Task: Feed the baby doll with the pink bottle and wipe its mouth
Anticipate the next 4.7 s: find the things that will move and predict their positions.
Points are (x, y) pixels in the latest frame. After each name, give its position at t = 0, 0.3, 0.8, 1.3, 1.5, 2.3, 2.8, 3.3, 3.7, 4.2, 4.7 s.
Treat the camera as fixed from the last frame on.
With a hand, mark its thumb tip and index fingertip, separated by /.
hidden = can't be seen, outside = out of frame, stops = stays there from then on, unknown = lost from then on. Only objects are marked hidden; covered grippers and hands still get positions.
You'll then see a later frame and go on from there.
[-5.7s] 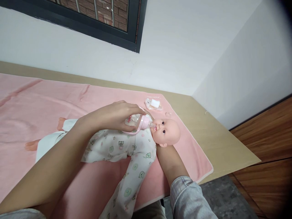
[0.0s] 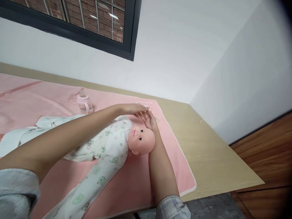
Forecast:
folded white tissue: hidden (142, 117) (141, 113) (126, 113) (123, 112) (119, 108) (122, 136) (127, 136) (127, 135) (126, 134) (128, 130)
left hand: (151, 111)/(150, 117) (137, 107)/(138, 109) (126, 109)/(129, 108) (122, 118)/(124, 115) (120, 118)/(122, 117) (114, 108)/(115, 107) (127, 133)/(123, 135) (128, 134)/(132, 136) (126, 133)/(128, 136) (125, 132)/(125, 135) (127, 129)/(133, 131)
right hand: (149, 110)/(144, 110) (145, 112)/(144, 113) (140, 108)/(143, 105) (122, 108)/(126, 103) (120, 106)/(125, 96) (125, 101)/(130, 90) (140, 117)/(142, 114) (143, 119)/(143, 117) stops

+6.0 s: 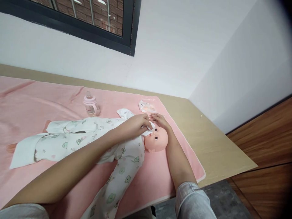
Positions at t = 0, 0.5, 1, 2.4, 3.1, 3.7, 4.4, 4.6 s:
left hand: (146, 127)/(152, 132) (146, 126)/(151, 130) (144, 132)/(149, 135) (144, 131)/(146, 134) (145, 128)/(149, 130) (145, 125)/(151, 129) (148, 129)/(153, 133) (148, 129)/(153, 133)

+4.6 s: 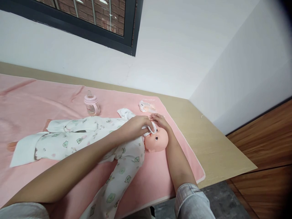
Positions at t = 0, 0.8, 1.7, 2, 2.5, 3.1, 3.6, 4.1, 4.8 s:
pink baby bottle: (91, 104) (91, 104) (91, 104) (91, 104) (91, 104) (91, 105) (92, 106) (96, 99) (135, 109)
clear bottle cap: hidden hidden hidden hidden hidden (162, 118) (162, 118) (164, 116) (155, 97)
folded white tissue: (151, 129) (145, 118) (150, 108) (152, 110) (147, 106) (147, 106) (147, 106) (147, 106) hidden
left hand: (148, 129)/(153, 133) (145, 121)/(149, 123) (95, 88)/(97, 87) (85, 92)/(83, 89) (88, 100)/(83, 93) (91, 108)/(93, 98) (92, 108)/(93, 98) (99, 103)/(96, 93) (137, 118)/(137, 93)
right hand: (152, 116)/(152, 115) (155, 112)/(154, 111) (155, 109)/(152, 108) (155, 109)/(153, 105) (153, 108)/(153, 104) (159, 118)/(165, 113) (160, 120)/(166, 114) (162, 115)/(168, 111) (150, 105)/(158, 85)

